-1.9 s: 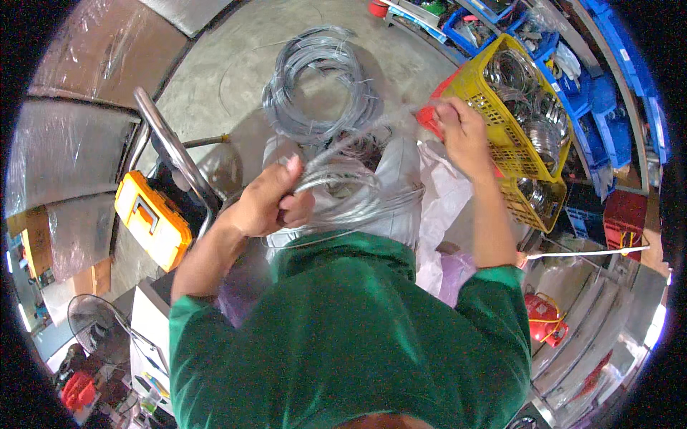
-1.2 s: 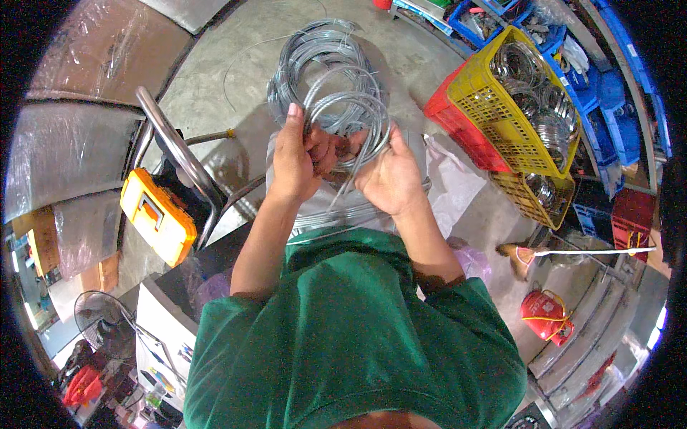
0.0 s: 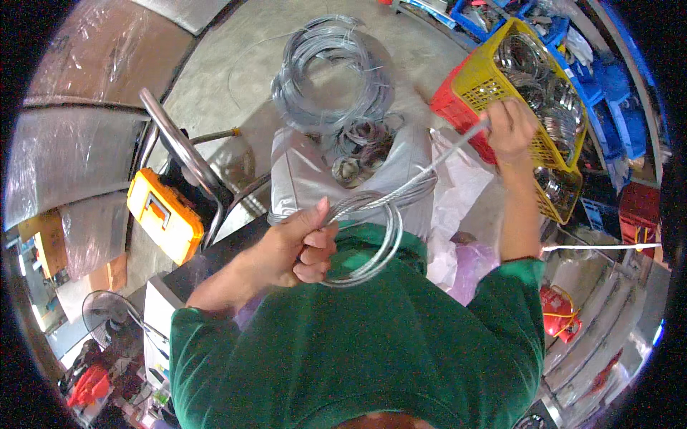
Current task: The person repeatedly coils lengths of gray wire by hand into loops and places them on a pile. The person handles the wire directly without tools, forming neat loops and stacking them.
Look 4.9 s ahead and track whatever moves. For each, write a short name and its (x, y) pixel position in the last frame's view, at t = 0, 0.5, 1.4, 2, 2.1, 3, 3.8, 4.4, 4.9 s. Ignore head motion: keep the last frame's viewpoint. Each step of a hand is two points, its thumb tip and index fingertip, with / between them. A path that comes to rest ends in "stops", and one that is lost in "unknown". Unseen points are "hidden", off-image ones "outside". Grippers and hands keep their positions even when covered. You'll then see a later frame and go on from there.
small gray wire coil: (360, 234) (357, 166) (372, 157) (343, 130) (330, 140) (357, 82) (328, 88) (342, 89) (334, 102)
left hand: (321, 194)/(304, 242) (302, 131)/(302, 175) (346, 168)/(347, 176) (275, 104)/(278, 137) (268, 110)/(291, 129) (283, 90)/(318, 127) (273, 97)/(309, 108) (304, 106)/(322, 121) (293, 119)/(323, 136)
right hand: (480, 106)/(486, 106) (410, 118)/(393, 130) (350, 175)/(335, 176) (410, 174)/(434, 166) (431, 172)/(459, 166) (431, 101)/(406, 102) (375, 113)/(362, 110) (398, 100)/(375, 98) (389, 96)/(367, 98)

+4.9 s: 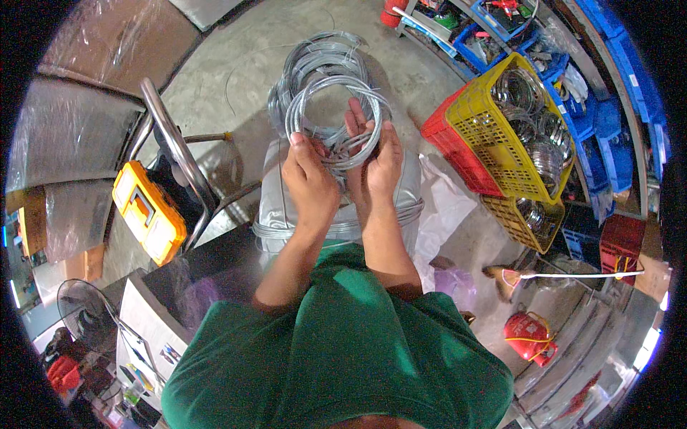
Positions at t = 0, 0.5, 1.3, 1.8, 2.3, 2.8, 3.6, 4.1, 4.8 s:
small gray wire coil: (337, 122) (339, 131) (309, 127) (313, 130) (324, 149) (343, 189) (342, 192) (341, 196) (352, 206)
left hand: (296, 135)/(321, 154) (304, 146)/(328, 164) (275, 119)/(306, 135) (273, 131)/(301, 142) (301, 153)/(309, 157) (324, 173)/(334, 186) (337, 191)/(334, 205) (336, 192)/(339, 207) (360, 219)/(347, 222)
right hand: (389, 122)/(368, 122) (399, 117)/(377, 117) (344, 151)/(320, 144) (357, 158)/(337, 149) (330, 192)/(330, 187) (331, 212)/(333, 211) (343, 187)/(346, 193) (344, 193)/(348, 193) (371, 227)/(378, 224)

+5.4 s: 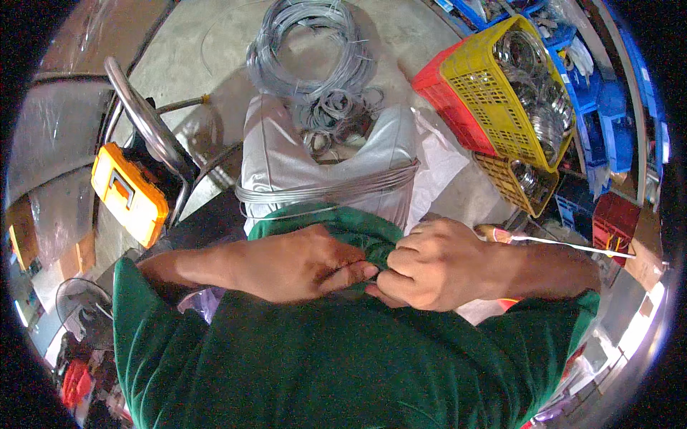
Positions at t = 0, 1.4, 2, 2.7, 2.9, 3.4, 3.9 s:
small gray wire coil: hidden (351, 161) (341, 155) (342, 154) (344, 160) (349, 118) (349, 109)
left hand: (369, 278)/(343, 278) (312, 117)/(310, 150) (317, 122)/(320, 150) (317, 123)/(318, 146) (328, 130)/(324, 150) (294, 114)/(294, 112) (314, 191)/(306, 182)
right hand: (381, 290)/(396, 276) (376, 143)/(371, 131) (355, 150)/(374, 154) (356, 130)/(365, 125) (343, 142)/(347, 134) (349, 120)/(355, 102) (352, 89)/(355, 93)

